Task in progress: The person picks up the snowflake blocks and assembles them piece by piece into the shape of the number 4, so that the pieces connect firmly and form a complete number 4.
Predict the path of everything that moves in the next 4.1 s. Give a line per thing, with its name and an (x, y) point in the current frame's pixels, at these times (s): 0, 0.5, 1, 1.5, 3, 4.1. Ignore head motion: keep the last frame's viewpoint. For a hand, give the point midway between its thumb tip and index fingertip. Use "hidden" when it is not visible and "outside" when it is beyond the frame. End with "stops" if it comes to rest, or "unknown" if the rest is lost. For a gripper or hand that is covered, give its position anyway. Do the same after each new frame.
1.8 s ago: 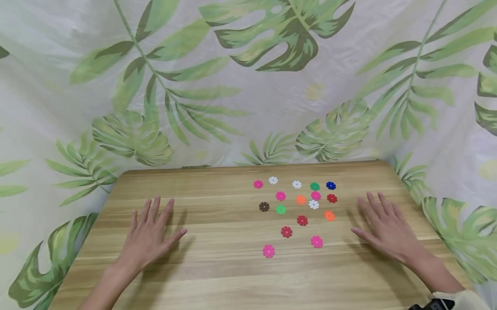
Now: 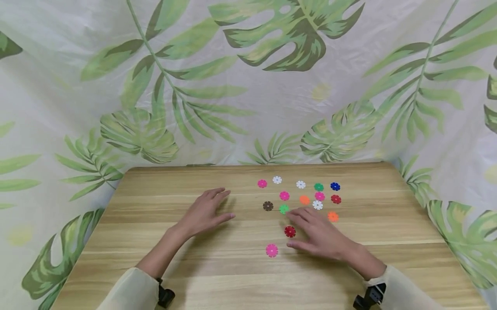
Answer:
brown snowflake block: (268, 206) (268, 206) (268, 206) (268, 206) (265, 203) (262, 215)
pink snowflake block: (272, 251) (272, 251) (272, 251) (272, 251) (273, 246) (279, 214)
left hand: (223, 202) (238, 203) (250, 203) (257, 204) (254, 201) (252, 212)
right hand: (277, 228) (266, 241) (262, 246) (262, 248) (262, 245) (271, 213)

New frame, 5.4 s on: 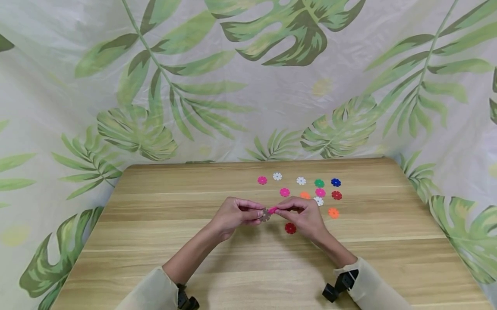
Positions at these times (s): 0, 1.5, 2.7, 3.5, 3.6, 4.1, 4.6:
brown snowflake block: (264, 215) hidden (256, 220) (257, 222) stops
pink snowflake block: (272, 211) (268, 208) (258, 208) (259, 209) stops
red snowflake block: (290, 228) (290, 228) (290, 228) (290, 227) (290, 227) (290, 224) (286, 215)
right hand: (267, 209) (262, 206) (278, 222) (279, 227) (279, 227) (279, 223) (277, 214)

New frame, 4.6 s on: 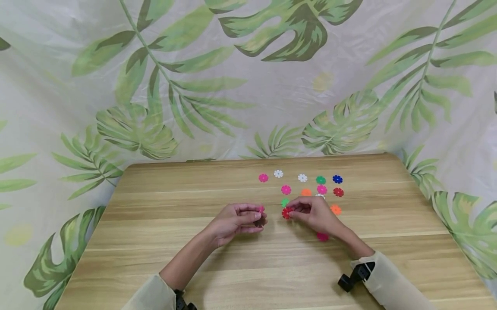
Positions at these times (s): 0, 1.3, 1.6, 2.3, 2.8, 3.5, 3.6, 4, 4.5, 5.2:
red snowflake block: (287, 213) (274, 204) (273, 205) (273, 206) (274, 208) (274, 206) (273, 206) (272, 206) (269, 204) (266, 204)
right hand: (278, 211) (267, 200) (267, 201) (267, 202) (266, 203) (268, 200) (267, 200) (266, 200) (276, 203) (300, 219)

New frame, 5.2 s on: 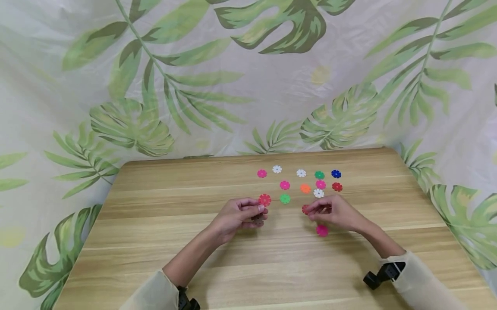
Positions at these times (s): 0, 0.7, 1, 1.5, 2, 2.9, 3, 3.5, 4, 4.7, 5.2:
red snowflake block: (265, 200) (266, 201) (265, 201) (266, 202) (266, 204) (270, 208) (271, 207) (273, 209) stops
pink snowflake block: (322, 231) (322, 231) (321, 230) (321, 229) (320, 226) (305, 208) (301, 206) (293, 203) (286, 202) stops
right hand: (299, 215) (310, 229) (310, 229) (310, 229) (308, 224) (295, 205) (293, 203) (285, 200) (279, 199) stops

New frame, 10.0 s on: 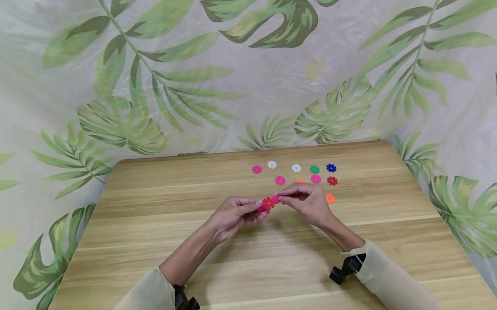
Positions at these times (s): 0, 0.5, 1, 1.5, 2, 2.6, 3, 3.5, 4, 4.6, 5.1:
pink snowflake block: (261, 208) (260, 206) (255, 206) (253, 207) (252, 207) (252, 207) (251, 207) (250, 207) stops
red snowflake block: (268, 203) (267, 201) (262, 200) (260, 202) (259, 202) (259, 202) (257, 202) (257, 203) stops
pink snowflake block: (276, 199) (275, 195) (270, 194) (268, 195) (267, 196) (267, 196) (267, 196) (265, 197) stops
left hand: (254, 203) (254, 202) (249, 202) (246, 204) (245, 203) (244, 203) (244, 203) (243, 203) stops
right hand: (270, 197) (275, 190) (287, 195) (292, 200) (291, 205) (292, 205) (291, 205) (291, 205) (291, 205) (290, 204) (286, 199)

